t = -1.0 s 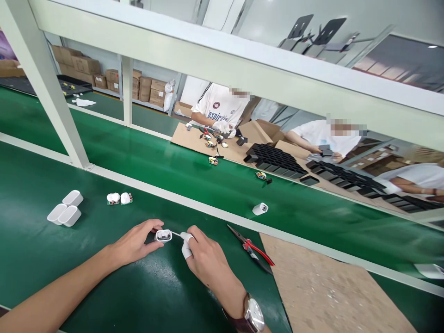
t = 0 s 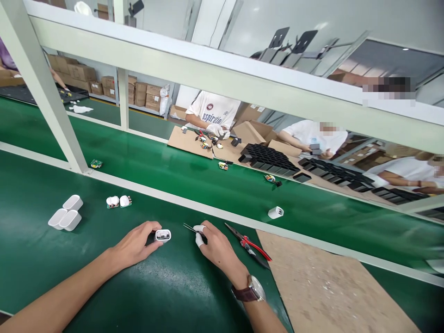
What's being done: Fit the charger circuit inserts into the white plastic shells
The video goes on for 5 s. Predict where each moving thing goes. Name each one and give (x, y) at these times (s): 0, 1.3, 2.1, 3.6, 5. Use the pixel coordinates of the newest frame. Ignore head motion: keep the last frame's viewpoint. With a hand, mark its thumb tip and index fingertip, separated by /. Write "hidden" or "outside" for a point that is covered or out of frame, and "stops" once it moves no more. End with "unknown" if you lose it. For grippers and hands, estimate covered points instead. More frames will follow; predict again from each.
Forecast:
white plastic charger shell: (163, 236) (197, 226) (214, 232) (258, 200) (258, 200)
white plastic charger shell: (70, 220) (70, 220) (70, 220) (64, 214) (150, 224)
metal tweezers: (194, 229) (203, 235) stops
charger circuit insert: (96, 164) (96, 164) (96, 164) hidden (170, 236)
left hand: (160, 242)/(163, 232) (168, 233)/(168, 227) (165, 222)/(164, 223) (74, 216)/(76, 205) (152, 232)/(157, 207)
right hand: (202, 232)/(195, 231) (176, 230)/(168, 222) (174, 232)/(170, 222) unknown

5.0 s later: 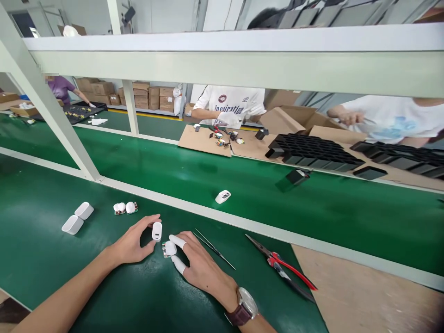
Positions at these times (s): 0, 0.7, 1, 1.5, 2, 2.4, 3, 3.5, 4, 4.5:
white plastic charger shell: (157, 231) (160, 242) (160, 244) (161, 245) (167, 247) (170, 252) (168, 251) (168, 248) (169, 247) (172, 250)
metal tweezers: (215, 249) (215, 249) (215, 249) (215, 249) (215, 249) (215, 249) (215, 249) (195, 236) (181, 244) (182, 247)
left hand: (155, 242)/(160, 215) (164, 250)/(168, 233) (164, 250)/(169, 234) (165, 252)/(171, 237) (166, 256)/(173, 240) (163, 258)/(168, 232) (163, 257)/(170, 235) (164, 255)/(171, 255) (166, 255)/(167, 239) (166, 257)/(168, 240)
right hand: (178, 253)/(167, 237) (176, 252)/(170, 233) (176, 255)/(168, 232) (177, 255)/(166, 237) (169, 258)/(162, 250) (168, 256)/(163, 249) (174, 256)/(167, 248) (204, 242)/(196, 242) (197, 252)/(191, 260) (197, 254)/(194, 261)

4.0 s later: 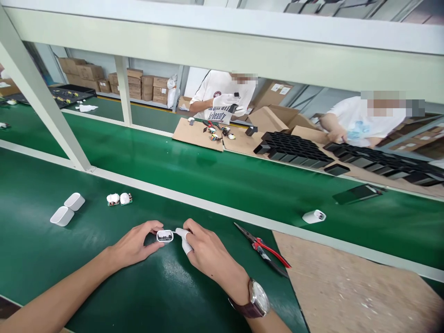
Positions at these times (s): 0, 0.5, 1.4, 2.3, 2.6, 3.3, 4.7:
metal tweezers: (176, 232) (177, 236) (177, 235) (187, 223) (188, 223) (187, 224) (174, 242)
left hand: (161, 243)/(162, 228) (161, 245)/(163, 229) (162, 245)/(164, 231) (161, 243)/(168, 240) (161, 243)/(170, 244) (162, 244)/(166, 233) (164, 243)/(166, 233)
right hand: (191, 239)/(186, 247) (191, 242)/(188, 248) (190, 244)/(185, 249) (191, 226)/(187, 223) (190, 226)/(184, 220) (199, 232)/(194, 230) (192, 260)/(183, 262)

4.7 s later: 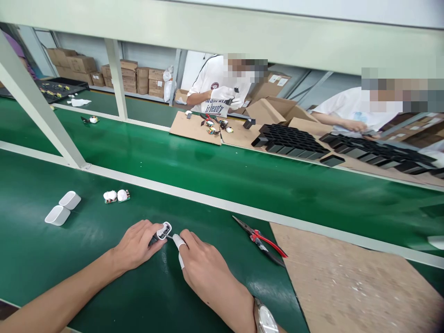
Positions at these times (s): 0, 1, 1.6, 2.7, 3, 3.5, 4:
white plastic charger shell: (164, 231) (163, 231) (169, 230) (208, 246) (261, 258) (198, 179) (228, 189)
metal tweezers: (173, 238) (176, 235) (191, 218) (201, 214) (204, 221) stops
charger circuit insert: (30, 126) (30, 126) (30, 126) (30, 126) (30, 126) (30, 126) (152, 167)
left hand: (163, 239)/(165, 229) (161, 237)/(165, 229) (159, 238)/(167, 233) (152, 214)/(153, 212) (163, 212)/(160, 206) (150, 173)/(147, 161) (135, 162)/(134, 163)
right hand: (191, 255)/(182, 256) (197, 246)/(187, 246) (194, 218)/(189, 216) (193, 217)/(188, 205) (193, 216)/(188, 208) (193, 214)/(186, 206) (191, 216)/(191, 211)

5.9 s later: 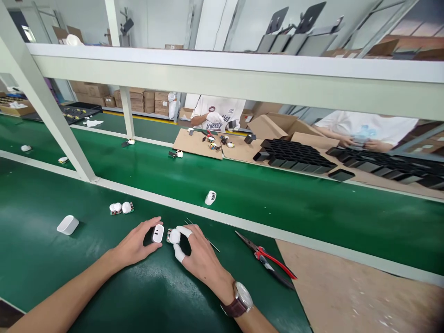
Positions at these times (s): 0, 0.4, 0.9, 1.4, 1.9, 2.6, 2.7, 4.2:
white plastic charger shell: (158, 233) (158, 238) (159, 241) (166, 246) (165, 247) (165, 247) (166, 246) hidden
charger circuit insert: (174, 236) (160, 241) (158, 242) (159, 245) (162, 245) (166, 246) (170, 243) hidden
left hand: (157, 242)/(160, 217) (160, 246)/(162, 221) (160, 247)/(164, 222) (161, 254)/(166, 226) (159, 252)/(166, 251) stops
right hand: (181, 240)/(175, 231) (175, 249)/(167, 233) (173, 250)/(166, 230) (167, 253)/(162, 244) (169, 253)/(163, 246) (179, 240)/(171, 231) (180, 240)/(172, 229) (172, 245)/(168, 238)

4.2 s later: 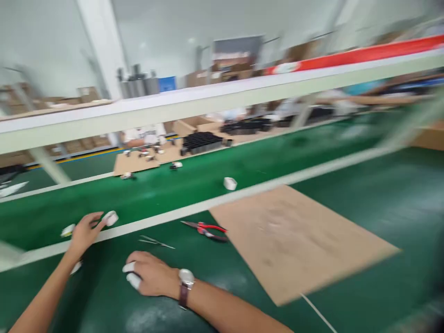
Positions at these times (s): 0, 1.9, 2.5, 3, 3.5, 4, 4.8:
white plastic charger shell: hidden hidden (92, 278) (92, 292) (97, 289) stops
charger circuit insert: (68, 230) (116, 290) (120, 271) (121, 270) (115, 272) (107, 287) (108, 287)
right hand: (128, 280)/(123, 275) (122, 284)/(119, 271) (132, 270)/(123, 261) (132, 270)/(120, 262) (126, 275)/(115, 266) (124, 289)/(106, 276) (125, 288)/(110, 283)

